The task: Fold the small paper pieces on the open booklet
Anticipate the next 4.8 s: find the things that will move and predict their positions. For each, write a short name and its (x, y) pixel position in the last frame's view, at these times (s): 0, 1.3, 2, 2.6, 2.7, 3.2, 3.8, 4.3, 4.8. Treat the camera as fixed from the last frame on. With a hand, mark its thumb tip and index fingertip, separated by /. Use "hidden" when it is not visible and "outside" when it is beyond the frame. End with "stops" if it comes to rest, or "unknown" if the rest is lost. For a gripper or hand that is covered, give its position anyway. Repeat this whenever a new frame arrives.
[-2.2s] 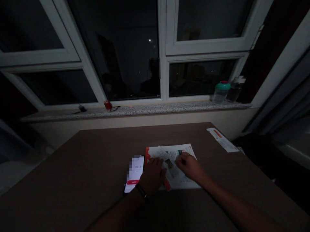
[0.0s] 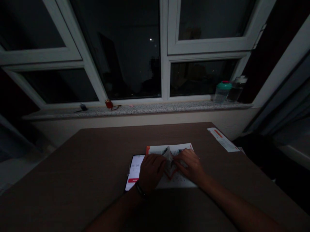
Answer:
small printed paper piece with orange stripe: (169, 162) (169, 162) (173, 171) (172, 169) (172, 169) (172, 170) (172, 171) (170, 170) (169, 169)
right hand: (176, 161)/(174, 161) (174, 163)/(172, 161) (177, 151)/(178, 154) (177, 153)/(177, 156) (177, 153)/(177, 158) (176, 156)/(176, 159) (172, 161)/(175, 158) (172, 162)/(173, 158) (171, 165)/(170, 159)

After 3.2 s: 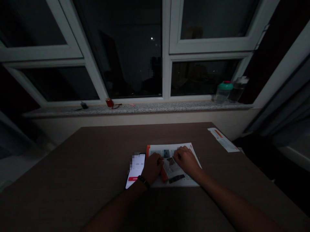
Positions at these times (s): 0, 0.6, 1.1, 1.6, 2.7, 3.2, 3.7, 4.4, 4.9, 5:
left hand: (162, 162)/(163, 161) (161, 161)/(164, 162) (162, 162)/(163, 162) (160, 159)/(162, 161) (166, 168)/(170, 159) (169, 172)/(172, 160) (163, 172)/(171, 160) (162, 175)/(174, 161) (165, 173)/(175, 161) (165, 173)/(175, 161)
right hand: (176, 156)/(176, 159) (172, 160)/(175, 157) (172, 161)/(173, 158) (171, 164)/(170, 158) (170, 177)/(167, 159) (177, 157)/(175, 152) (183, 155)/(180, 152) (180, 156)/(179, 155) (176, 154)/(179, 154) (175, 155)/(178, 155)

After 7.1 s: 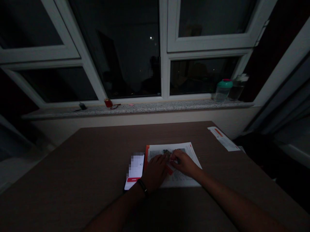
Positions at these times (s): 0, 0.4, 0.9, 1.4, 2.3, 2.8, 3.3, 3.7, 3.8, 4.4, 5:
right hand: (173, 163)/(173, 162) (172, 173)/(173, 172) (175, 157)/(175, 156) (176, 154)/(176, 153) (180, 155)/(179, 155) (176, 159)/(177, 159) (177, 160)/(176, 159) (175, 162)/(173, 160) (175, 163)/(174, 161) (175, 163)/(173, 161) (174, 167)/(172, 163)

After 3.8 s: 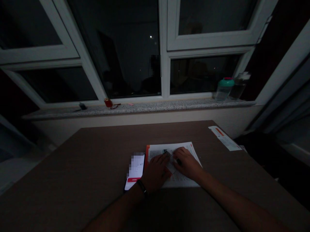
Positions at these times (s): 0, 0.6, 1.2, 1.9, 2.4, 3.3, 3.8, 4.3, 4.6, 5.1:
left hand: (169, 173)/(172, 158) (170, 174)/(172, 160) (169, 173)/(172, 161) (168, 172)/(170, 164) (168, 173)/(170, 164) (168, 173)/(170, 167) (168, 173)/(172, 166) (168, 173)/(172, 167) (168, 172)/(173, 167) (167, 172)/(173, 165)
right hand: (176, 163)/(174, 161) (176, 163)/(173, 161) (175, 167)/(172, 162) (174, 168)/(170, 163) (174, 168)/(169, 165) (174, 167)/(171, 167) (174, 168)/(171, 166) (177, 163)/(169, 156) stops

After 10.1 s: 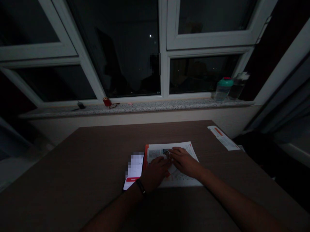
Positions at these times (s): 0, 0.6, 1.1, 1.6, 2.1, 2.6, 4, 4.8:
right hand: (174, 161)/(167, 157) (174, 160)/(168, 155) (173, 160)/(168, 156) (173, 160)/(168, 157) (173, 160)/(168, 157) (173, 160)/(168, 156) (176, 156)/(173, 158) (178, 161)/(173, 162)

